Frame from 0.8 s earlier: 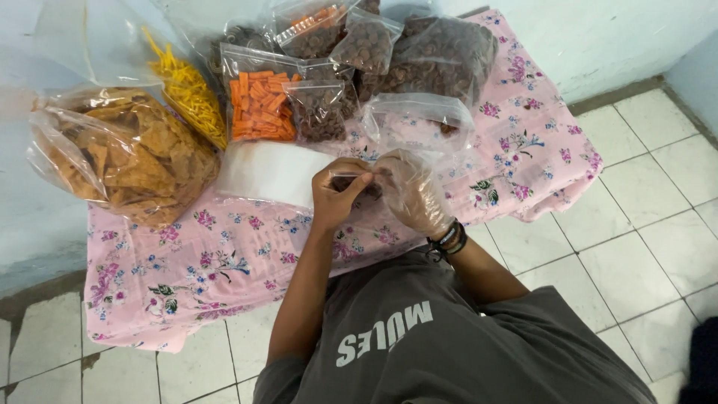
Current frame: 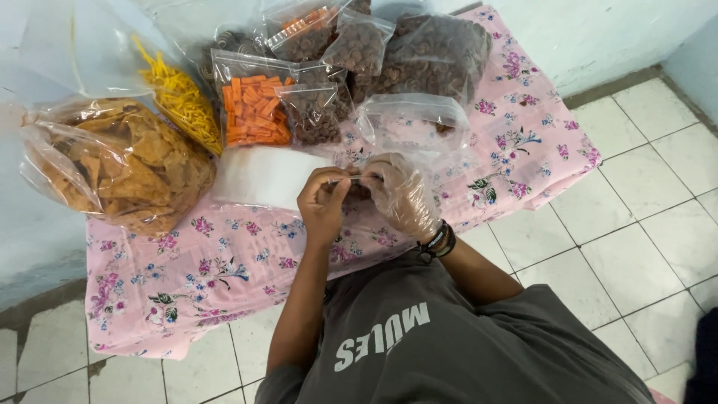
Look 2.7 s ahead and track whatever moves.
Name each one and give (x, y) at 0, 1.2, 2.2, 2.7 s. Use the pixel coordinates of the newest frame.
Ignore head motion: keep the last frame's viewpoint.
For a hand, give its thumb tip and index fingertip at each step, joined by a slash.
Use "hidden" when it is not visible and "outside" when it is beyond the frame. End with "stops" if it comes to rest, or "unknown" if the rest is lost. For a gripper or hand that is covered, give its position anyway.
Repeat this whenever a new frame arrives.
small clear zip bag of brown snacks: (358, 191) (371, 197) (354, 187) (322, 116)
left hand: (347, 177)/(347, 177) (366, 190)/(359, 187) (336, 170)/(333, 173) (334, 150)/(301, 120)
right hand: (357, 182)/(358, 177) (381, 179)/(378, 177) (361, 202)/(350, 177) (336, 148)/(337, 133)

